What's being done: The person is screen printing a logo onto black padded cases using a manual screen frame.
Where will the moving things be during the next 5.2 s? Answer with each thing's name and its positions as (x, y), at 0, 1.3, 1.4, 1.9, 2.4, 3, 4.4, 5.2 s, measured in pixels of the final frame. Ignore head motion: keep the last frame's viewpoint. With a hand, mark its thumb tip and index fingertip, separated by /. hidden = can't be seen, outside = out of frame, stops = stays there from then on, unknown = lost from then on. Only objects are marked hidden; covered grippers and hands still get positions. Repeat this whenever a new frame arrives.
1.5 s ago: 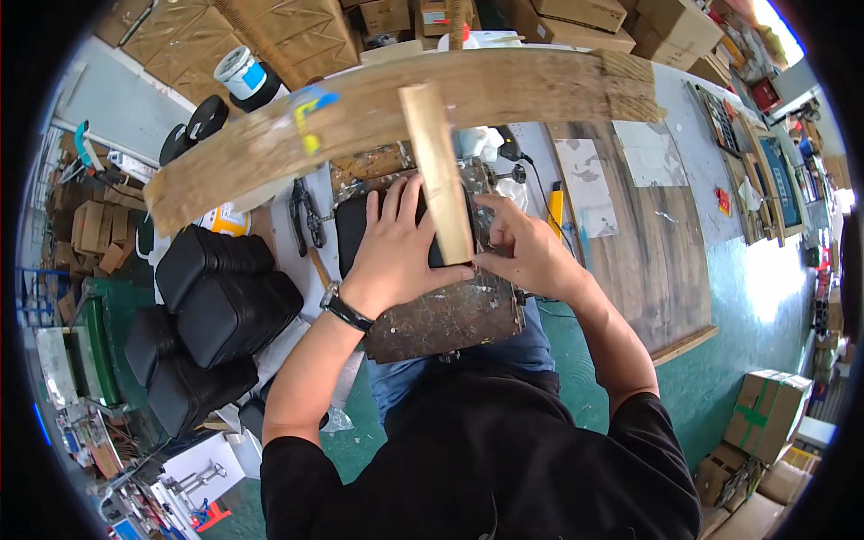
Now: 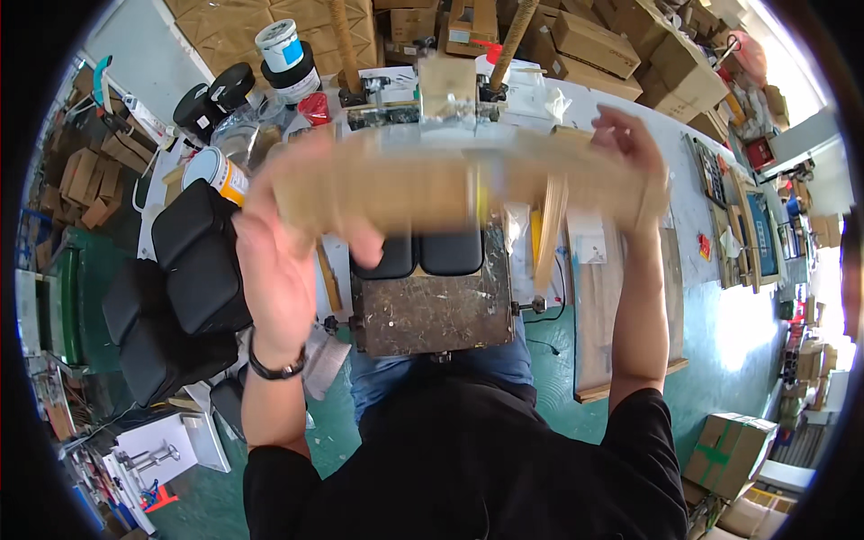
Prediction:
wooden screen printing frame: (452, 182) (446, 242) (446, 243) (439, 247) (448, 116) stops
wooden squeegee: (447, 88) (453, 172) (450, 173) (451, 238) hidden hidden (445, 64) (445, 64)
left hand: (240, 231)/(339, 186) (385, 334)/(379, 295) (384, 334)/(377, 296) (367, 332)/(362, 294) (212, 223)/(309, 113) (332, 310)/(326, 277) (359, 265)/(355, 250) (368, 250)/(355, 223)
right hand: (588, 152)/(587, 127) (477, 192)/(471, 177) (473, 190)/(467, 175) (478, 252)/(472, 238) (549, 149)/(554, 121) (468, 283)/(457, 184) (539, 242)/(540, 223) (497, 260)/(501, 231)

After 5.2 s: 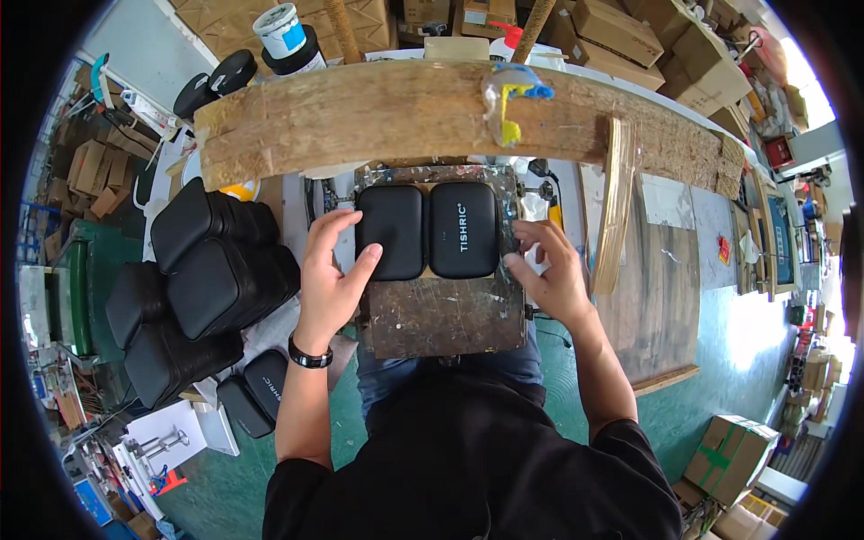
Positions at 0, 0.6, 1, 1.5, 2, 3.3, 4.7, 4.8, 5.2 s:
white wiping cloth: (532, 209) (532, 209) (532, 209) (532, 209) (532, 209) (532, 209) (532, 209) (532, 209) (541, 227)
left hand: (374, 249)/(360, 219) (319, 205)/(322, 197) (328, 193)/(337, 192) (315, 185)/(329, 198) (309, 193)/(322, 198) (300, 193)/(318, 201) (352, 253)/(344, 236) (356, 252)/(348, 233) (352, 267)/(344, 250)
right hand: (512, 259)/(517, 229) (547, 202)/(547, 184) (548, 191)/(540, 186) (554, 184)/(544, 189) (551, 183)/(544, 192) (553, 184)/(548, 181) (554, 187)/(547, 189) (561, 180)/(556, 182) (541, 224)/(544, 224)

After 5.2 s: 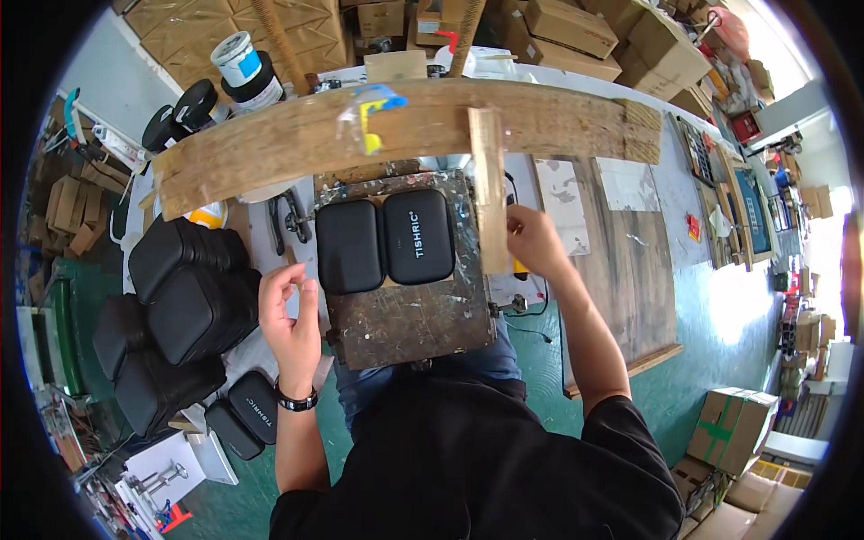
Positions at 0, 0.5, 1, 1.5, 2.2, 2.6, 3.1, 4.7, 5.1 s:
white wiping cloth: (498, 230) (508, 247) (481, 322) (434, 313) (426, 357) (429, 352) (464, 317) (489, 270) (442, 322)
left hand: (316, 285)/(307, 269) (382, 307)/(369, 276) (470, 354)/(464, 308) (413, 341)/(420, 332) (415, 349)/(410, 341) (402, 338)/(408, 334) (416, 330)/(411, 314) (474, 303)/(467, 274) (430, 327)/(433, 300)
right hand: (499, 224)/(502, 223) (525, 239)/(518, 242) (503, 277)/(502, 295) (480, 342)/(493, 338) (431, 361)/(426, 341) (431, 362)/(428, 345) (452, 323)/(458, 303) (490, 282)/(483, 264) (486, 110)/(492, 98)

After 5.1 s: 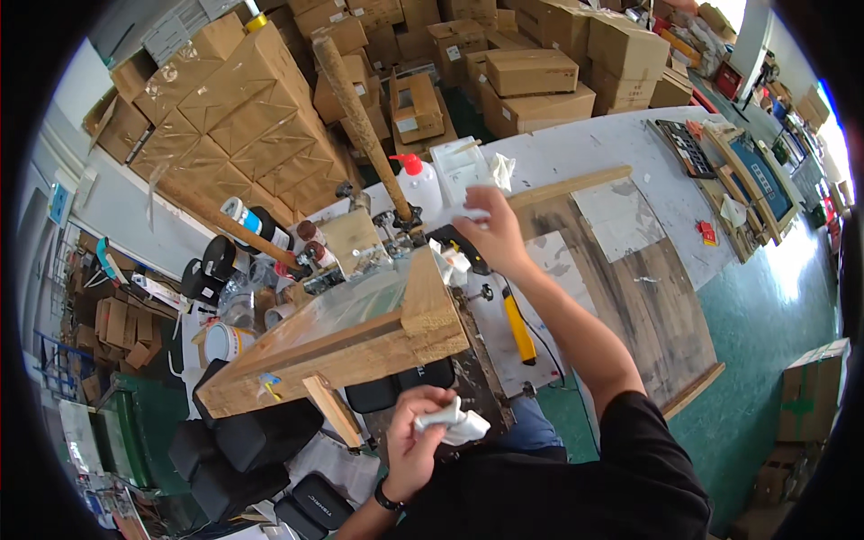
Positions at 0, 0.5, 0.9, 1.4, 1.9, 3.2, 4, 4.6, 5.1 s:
white wiping cloth: (454, 423) (429, 427) (455, 373) (473, 382) (471, 386) (387, 364) (400, 364) (387, 359) (388, 387)
squeeze bottle with red nozzle: (419, 188) (443, 175) (547, 347) (543, 386) (539, 387) (415, 198) stops
left hand: (444, 428)/(441, 407) (422, 432)/(416, 409) (455, 379)/(451, 358) (473, 391)/(470, 373) (471, 396)/(467, 376) (381, 370)/(381, 355) (384, 377)/(402, 357) (379, 374)/(389, 356) (379, 402)/(391, 386)
right hand: (453, 221)/(460, 202) (432, 200)/(454, 160) (558, 368)/(551, 301) (554, 413)/(544, 354) (554, 414)/(541, 353) (496, 278)/(497, 242) (455, 390)/(456, 379) stops

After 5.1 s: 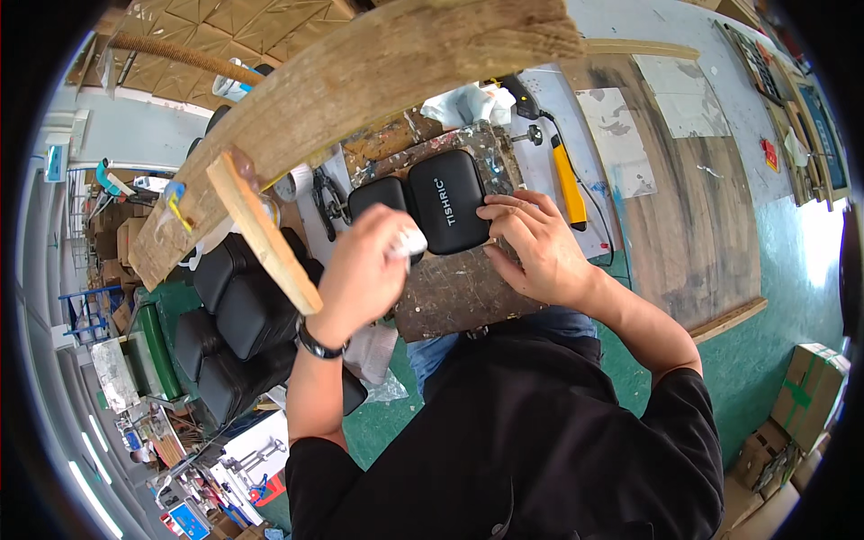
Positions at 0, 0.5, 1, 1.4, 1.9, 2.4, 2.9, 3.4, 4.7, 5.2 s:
black padded case: (419, 208) (419, 208) (403, 217) (607, 108) (620, 94) stops
white wiping cloth: (409, 242) (426, 311) (348, 289) stops
roll of clear tape: (294, 182) (294, 182) (294, 182) (294, 182) (294, 182) (294, 182) (279, 191) (451, 307) (471, 303) (475, 303)
left hand: (397, 260)/(412, 239) (423, 324)/(432, 304) (363, 307)/(336, 281) (238, 330)/(225, 320) (315, 330)/(306, 318) (347, 257)/(326, 234) (284, 209)/(280, 202) (411, 311)/(415, 292) (452, 307)/(452, 299) (445, 308)/(445, 298)
right hand: (496, 248)/(499, 238) (483, 237)/(458, 172) (473, 247)/(416, 163) (614, 169)/(652, 103) (590, 132)/(612, 91) (539, 200)/(529, 167) (529, 287)/(520, 256) (486, 332)/(462, 270) (489, 323)/(463, 274) (496, 332)/(480, 273)

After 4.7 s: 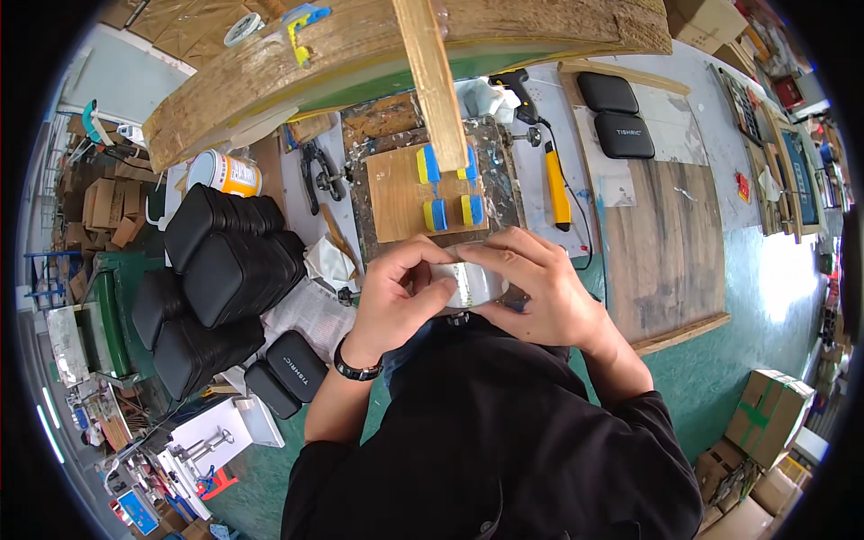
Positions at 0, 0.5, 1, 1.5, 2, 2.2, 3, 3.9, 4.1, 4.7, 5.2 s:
roll of clear tape: (467, 282) (471, 282) (474, 289) (473, 278) (469, 282) (468, 282) (471, 302) (463, 277) (460, 274) (469, 277) (468, 293)
right hand: (481, 305)/(465, 250) (487, 314)/(477, 254) (483, 318)/(470, 263) (480, 307)/(462, 258) (482, 318)/(471, 266) (480, 314)/(469, 270) (511, 336)/(505, 269) (484, 295)/(456, 246) (501, 297)/(474, 245) (497, 300)/(477, 260) (492, 313)/(479, 265)

